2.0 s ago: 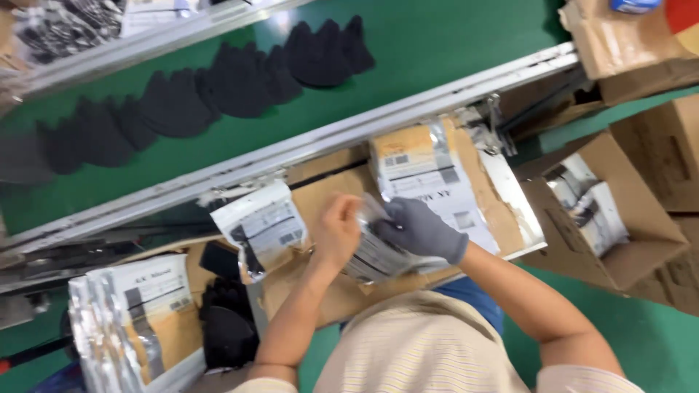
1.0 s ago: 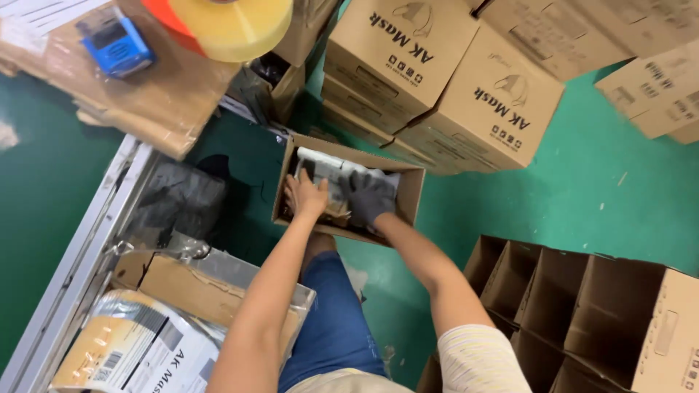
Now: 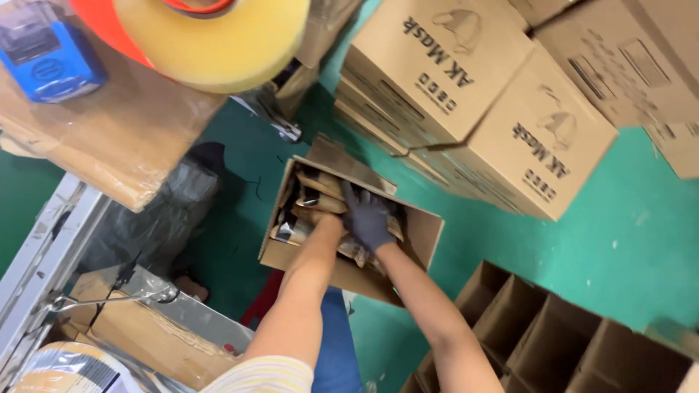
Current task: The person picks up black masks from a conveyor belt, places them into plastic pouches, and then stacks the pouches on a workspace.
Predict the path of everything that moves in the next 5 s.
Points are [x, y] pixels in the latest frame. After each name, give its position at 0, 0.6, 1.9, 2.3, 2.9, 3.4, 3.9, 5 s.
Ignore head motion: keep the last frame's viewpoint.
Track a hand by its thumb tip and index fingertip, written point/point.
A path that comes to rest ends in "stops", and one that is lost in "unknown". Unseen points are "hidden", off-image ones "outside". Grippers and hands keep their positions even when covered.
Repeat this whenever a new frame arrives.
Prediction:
bunch of filled mask pouches: [333, 216] [331, 236] [341, 215] [346, 220] [284, 335] stops
left hand: [339, 204]/[317, 178] [333, 238]/[319, 223] [328, 218]/[320, 217] [348, 238]/[345, 229] outside outside outside outside
right hand: [348, 216]/[348, 181] [318, 199]/[326, 190] [344, 231]/[349, 208] [331, 233]/[334, 210] outside outside outside outside

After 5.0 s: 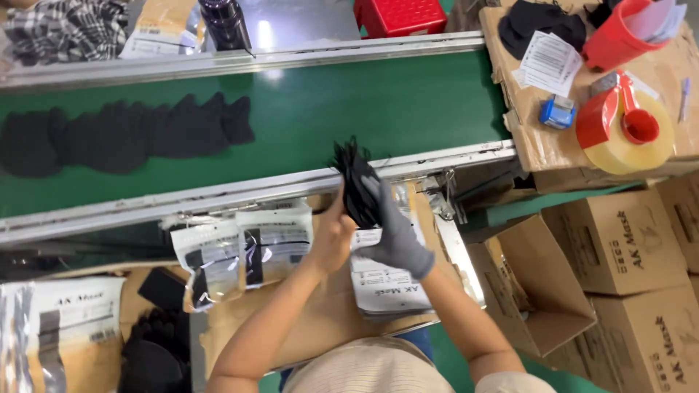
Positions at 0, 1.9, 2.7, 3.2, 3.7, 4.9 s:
stack of black masks: [358, 186] [437, 210] [416, 249] [412, 249] [404, 244] hidden
white and orange mask pouch: [380, 246] [386, 226] [365, 219] [365, 226] [367, 245] [236, 237]
left hand: [362, 216]/[351, 172] [411, 252]/[408, 244] [388, 232]/[386, 227] [403, 243]/[404, 230] [414, 265]/[413, 243] [193, 216]/[188, 218]
right hand: [362, 229]/[381, 173] [452, 253]/[447, 244] [424, 254]/[415, 237] [406, 255]/[401, 241] [401, 262]/[392, 258] [308, 255]/[307, 241]

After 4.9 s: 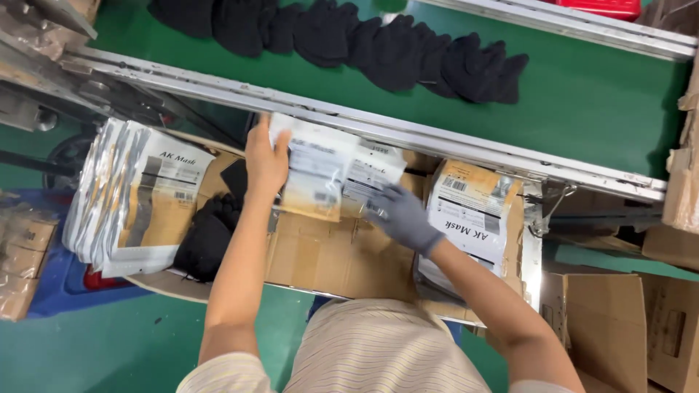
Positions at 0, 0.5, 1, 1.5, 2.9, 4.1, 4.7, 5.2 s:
stack of black masks: [399, 55] [399, 55] [451, 65] [489, 61] [534, 150] [471, 219] [485, 217] [526, 212]
left hand: [281, 130]/[276, 130] [316, 124]/[287, 86] [355, 66]/[361, 33] [446, 89]/[456, 43] [478, 152]/[514, 112] [438, 214]/[468, 166] [437, 255]/[436, 254] [452, 252]/[460, 243]
right hand: [367, 217]/[371, 203] [496, 167]/[513, 146] [573, 152]/[586, 153] [561, 91]/[581, 117] [517, 160]/[555, 138] [444, 231]/[462, 186] [465, 233]/[473, 202] [517, 235]/[525, 201]

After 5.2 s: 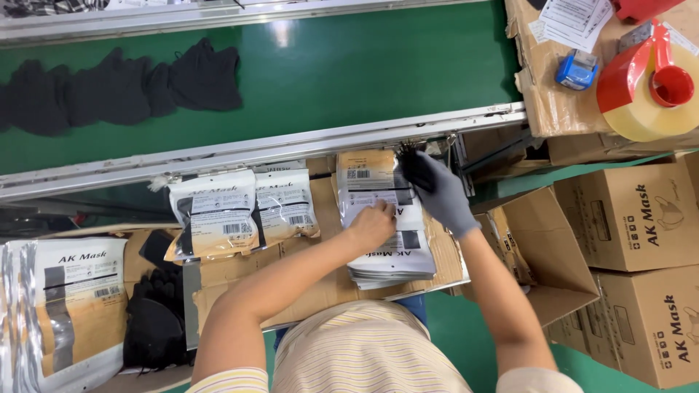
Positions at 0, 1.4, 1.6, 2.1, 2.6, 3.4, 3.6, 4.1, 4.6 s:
stack of black masks: [415, 167] [413, 221] [424, 221] [409, 211] hidden hidden hidden hidden hidden
white and orange mask pouch: [374, 196] [370, 189] [378, 192] [384, 202] [346, 275] [253, 207] [250, 199] stops
white and orange mask pouch: hidden hidden hidden hidden [375, 178] [375, 178] [373, 191] [372, 219] [376, 203]
left hand: [385, 228]/[389, 216] [391, 206]/[390, 203] [401, 227]/[404, 211] [402, 242]/[409, 217] [384, 256]/[391, 255] [279, 209]/[260, 177] [367, 214]/[344, 192] [351, 258]/[344, 235] [362, 241]/[339, 212]
right hand: [425, 189]/[417, 158] [405, 224]/[401, 212] [404, 226]/[400, 216] [389, 256]/[380, 239] [351, 281]/[344, 270] [419, 193]/[430, 184] [398, 198]/[412, 179] [411, 240]/[417, 215] [410, 214]/[411, 194]

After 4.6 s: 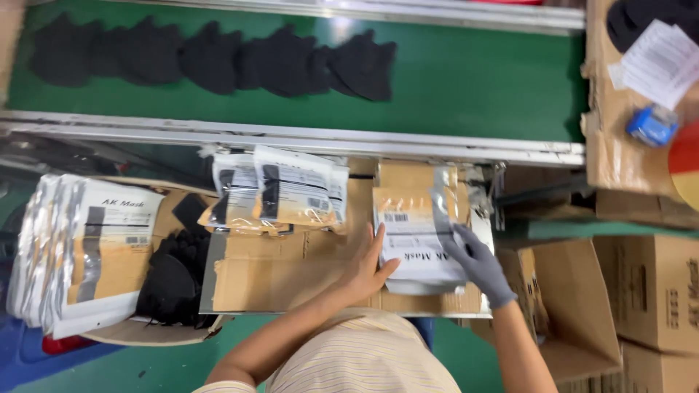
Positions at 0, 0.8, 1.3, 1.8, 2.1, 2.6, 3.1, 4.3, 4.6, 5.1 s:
stack of empty mask pouches: [421, 231] [424, 245] stops
stack of black masks: [268, 61] [351, 85] [364, 79] [342, 81] [394, 119] [420, 210] [416, 207] [438, 230] [487, 215] [460, 265]
left hand: [395, 259]/[380, 224] [264, 98]/[253, 55] [304, 71]/[302, 46] [316, 81]/[319, 57] [382, 133]/[382, 96] [414, 240]/[434, 163] [407, 225]/[424, 163] [418, 270]/[418, 268] [422, 267]/[427, 262] [450, 253]/[453, 247]
right hand: [449, 247]/[455, 227] [439, 92]/[469, 83] [409, 65]/[418, 56] [373, 82]/[384, 73] [395, 128]/[408, 112] [424, 238]/[473, 184] [413, 222]/[437, 173] [436, 262]/[440, 221] [490, 248]/[498, 209] [463, 271]/[463, 252]

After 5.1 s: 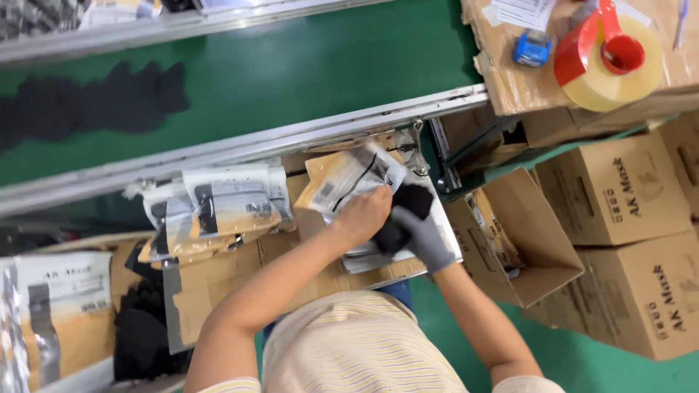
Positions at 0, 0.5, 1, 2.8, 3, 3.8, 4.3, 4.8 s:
stack of black masks: [404, 215] [404, 199] hidden hidden hidden hidden hidden hidden
white and orange mask pouch: [349, 182] [356, 204] [308, 279] [175, 200] stops
single black mask: hidden hidden hidden [110, 350] [110, 350] [112, 349] [122, 352] outside
left hand: [383, 205]/[385, 199] [388, 241]/[391, 211] [348, 260]/[349, 257] [146, 317]/[131, 329] [139, 323]/[127, 334] [140, 332]/[106, 335] [139, 337]/[133, 340] [0, 288]/outside
right hand: [397, 216]/[394, 200] [403, 224]/[392, 215] [350, 250]/[341, 245] unknown

